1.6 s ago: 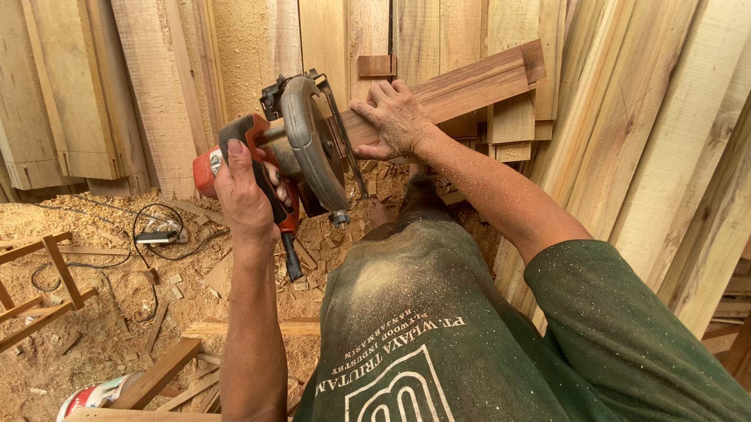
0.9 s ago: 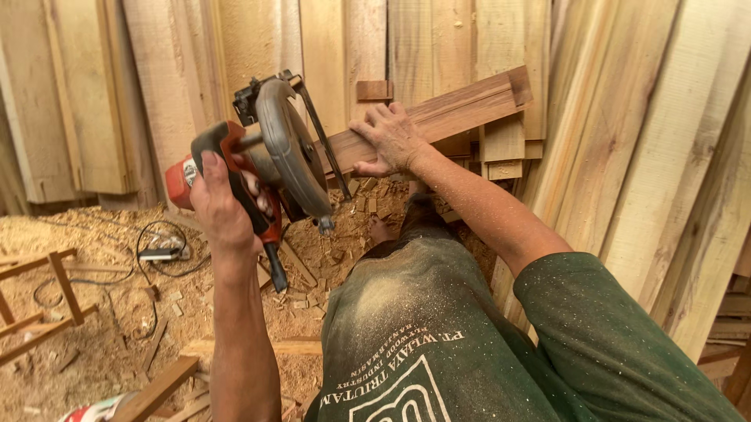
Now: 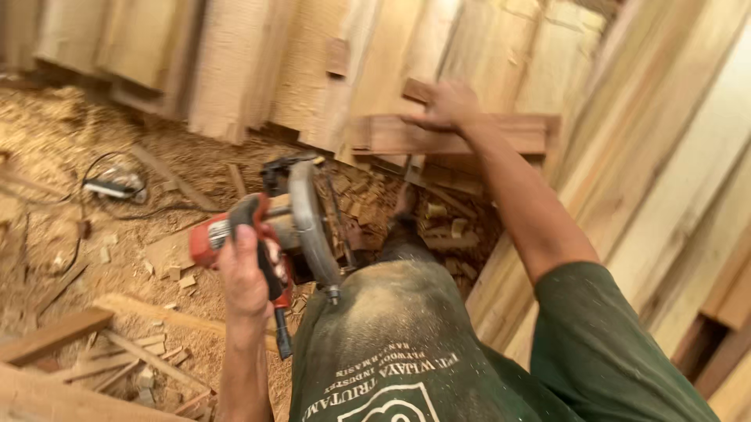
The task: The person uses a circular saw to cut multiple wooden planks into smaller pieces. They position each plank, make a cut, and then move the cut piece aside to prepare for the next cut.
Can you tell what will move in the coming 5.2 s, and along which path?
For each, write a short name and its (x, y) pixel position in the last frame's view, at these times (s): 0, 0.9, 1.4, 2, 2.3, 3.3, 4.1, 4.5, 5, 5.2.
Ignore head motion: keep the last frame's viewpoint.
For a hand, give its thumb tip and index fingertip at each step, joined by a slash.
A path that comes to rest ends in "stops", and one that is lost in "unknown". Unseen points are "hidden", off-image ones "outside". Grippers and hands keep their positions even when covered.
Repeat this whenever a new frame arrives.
red circular saw: (284, 229) (304, 233) (373, 203) (386, 189) (387, 187) (391, 174) (389, 162) (389, 158) (391, 152) (389, 151)
reddish-brown plank: (455, 134) (476, 155) (491, 142) (498, 144) (502, 144) stops
left hand: (243, 230)/(264, 210) (277, 225)/(299, 234) (341, 197)/(357, 203) (357, 180)/(373, 179) (359, 179)/(370, 184) (360, 166)/(373, 175) (359, 153)/(371, 167) (360, 147)/(372, 161) (359, 140)/(372, 155) (360, 139)/(371, 154)
right hand: (402, 112)/(420, 91) (441, 170)/(451, 124) (414, 164)/(431, 121) (412, 160)/(432, 120) (413, 161)/(432, 120) (415, 162)/(432, 122) stops

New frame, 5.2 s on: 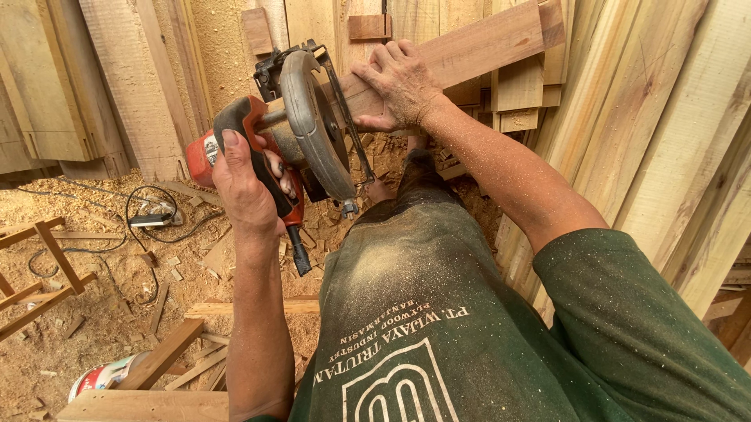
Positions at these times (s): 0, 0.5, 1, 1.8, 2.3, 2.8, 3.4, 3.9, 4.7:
red circular saw: (278, 131) (273, 117) (264, 96) (274, 153) (295, 173) (283, 146) (255, 90) (241, 179) (263, 228)
reddish-brown plank: (444, 60) (442, 61) (443, 60) (440, 63) (446, 61) (448, 60) (446, 59) (436, 64) (431, 70)
left hand: (227, 134)/(261, 142) (222, 119)/(257, 126) (207, 84)/(246, 102) (223, 157)/(260, 160) (245, 183)/(278, 183) (224, 144)/(261, 153) (187, 62)/(232, 90) (173, 189)/(204, 159) (230, 226)/(261, 229)
right hand: (357, 123)/(359, 67) (357, 124)/(359, 69) (357, 124)/(360, 67) (358, 124)/(358, 68) (357, 122)/(359, 67) (359, 123)/(357, 67) (359, 122)/(358, 66) (359, 124)/(361, 68) (326, 40)/(351, 3)

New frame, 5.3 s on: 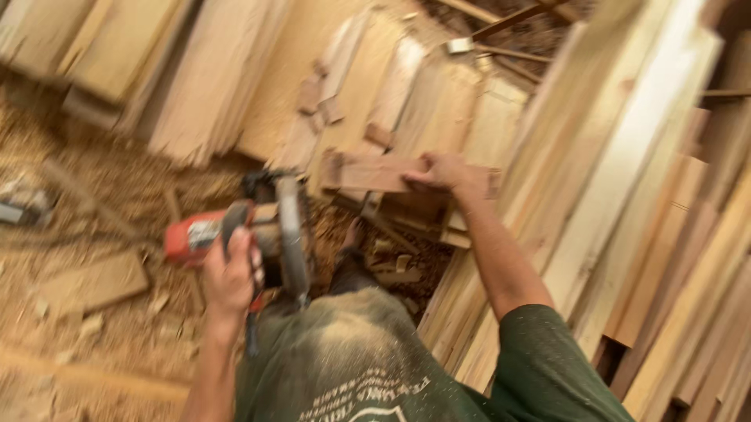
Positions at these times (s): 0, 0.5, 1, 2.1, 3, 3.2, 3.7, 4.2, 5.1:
red circular saw: (258, 237) (273, 241) hidden hidden (258, 212) (254, 210) (248, 215) (257, 214) (270, 223)
reddish-brown plank: (411, 175) (415, 177) (409, 180) (399, 176) (399, 176) (399, 176) (399, 176) (401, 175) (440, 154)
dark brown wood block: (379, 135) (379, 135) (379, 135) (365, 140) (374, 108) hidden hidden hidden hidden
pinkish rectangular wood offcut: (309, 96) (309, 96) (309, 96) (309, 96) (309, 96) (309, 96) (296, 12) hidden hidden
left hand: (239, 232)/(250, 240) (235, 240)/(248, 235) (605, 45)/(587, 55) (449, 93)/(435, 107) (219, 224)/(236, 230) (218, 224)/(234, 232) (210, 221)/(223, 215) (223, 218)/(235, 220) (234, 221)/(242, 205)
right hand: (405, 175)/(423, 160) (406, 174)/(419, 159) (396, 183)/(414, 169) (354, 154)/(358, 139) (372, 115)/(372, 100) (384, 36)/(397, 37) (299, 75)/(293, 63) (380, 188)/(382, 140) (428, 153)/(458, 156)

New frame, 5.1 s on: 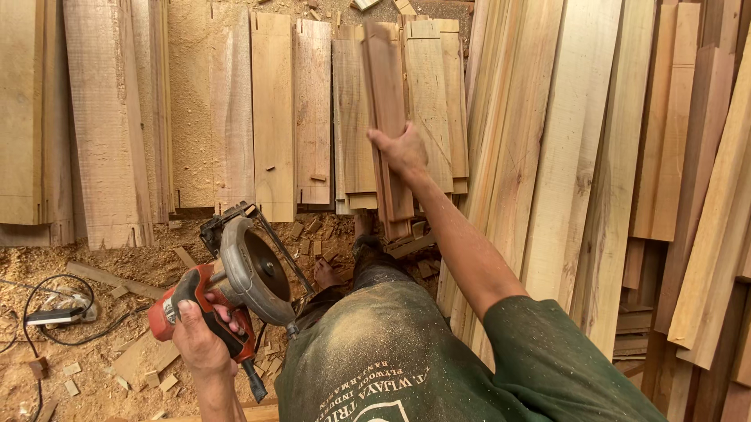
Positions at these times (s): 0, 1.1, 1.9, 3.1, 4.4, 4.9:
reddish-brown plank: (388, 127) (390, 113) (393, 97) stops
wide rough-sawn pinkish plank: (103, 123) (103, 123) (103, 123) (103, 123) hidden outside
pale pink slotted plank: hidden hidden hidden hidden (102, 162) (116, 111)
left hand: (183, 300)/(197, 274) (187, 309)/(207, 283) (192, 314)/(220, 299) (186, 310)/(216, 300) (197, 298)/(217, 281) (210, 295)/(228, 275)
right hand: (371, 134)/(406, 121) (377, 153)/(417, 113) (327, 223)/(323, 212) (313, 210)/(306, 180) unknown

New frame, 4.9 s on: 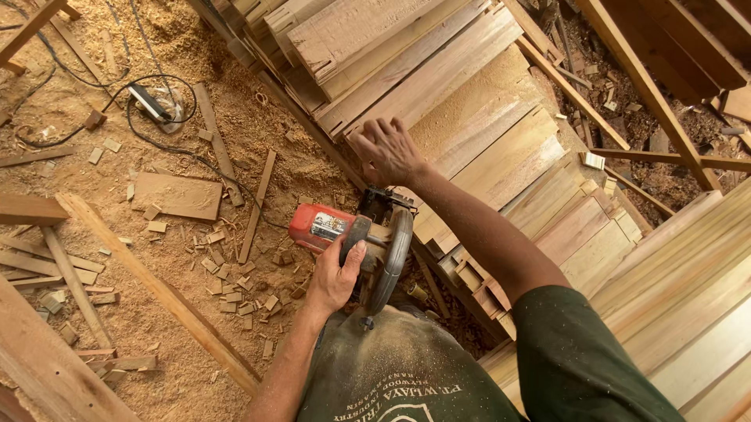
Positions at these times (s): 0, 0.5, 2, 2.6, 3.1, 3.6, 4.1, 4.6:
red circular saw: (366, 240) (372, 241) (364, 234) (372, 234) (385, 242) (396, 244) stops
yellowish slotted plank: hidden hidden (481, 88) (515, 120) (518, 248) (532, 257) stops
left hand: (361, 244)/(362, 233) (363, 242)/(364, 235) (354, 235)/(356, 247) (350, 229)/(356, 231) (369, 232)/(374, 221) (378, 237)/(383, 221) (374, 238)/(372, 222) (380, 236)/(375, 222)
right hand: (369, 166)/(354, 138) (423, 108)/(436, 107) (443, 176)/(455, 148) (483, 183)/(510, 143) (497, 277)/(528, 239) (587, 270)/(605, 278) (565, 259)/(581, 266) (578, 263)/(602, 265)

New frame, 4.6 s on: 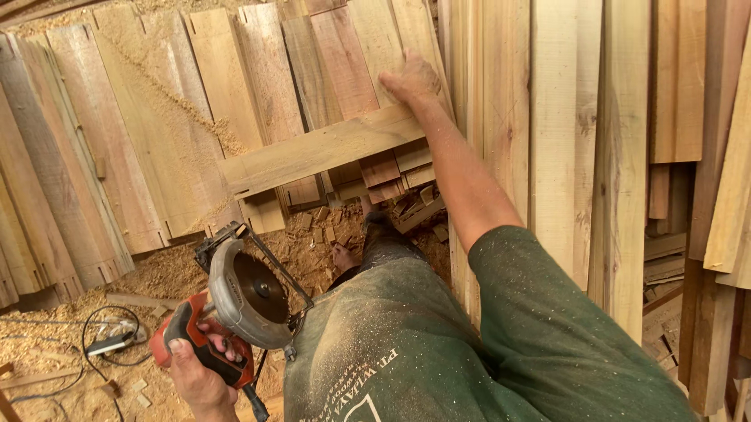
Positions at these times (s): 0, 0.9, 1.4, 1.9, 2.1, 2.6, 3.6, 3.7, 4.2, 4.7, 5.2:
red circular saw: (219, 307) (218, 312) (225, 300) (233, 316) (212, 310) (208, 337) (212, 330) (211, 334) (213, 337) (215, 345) (241, 291)
yellowish slotted plank: (325, 149) (325, 149) (325, 149) (325, 149) (325, 149) (325, 149) (319, 165) (319, 166) (319, 166) (308, 175) (322, 135)
left hand: (173, 338)/(194, 311) (179, 339)/(196, 307) (189, 317)/(210, 295) (218, 321)/(219, 304) (197, 316)/(208, 285) (189, 344)/(214, 310) (191, 348)/(222, 340) (190, 350)/(221, 340) (183, 363)/(208, 336) (197, 369)/(221, 353) (215, 290)/(241, 265)
right hand: (392, 75)/(412, 45) (369, 184)/(415, 138) (370, 176)/(419, 135) (365, 174)/(410, 124) (351, 170)/(410, 126) (365, 183)/(425, 137) (342, 188)/(324, 134) (343, 187)/(322, 135) (342, 187)/(319, 135) (332, 195)/(313, 141) (337, 153)/(322, 107)

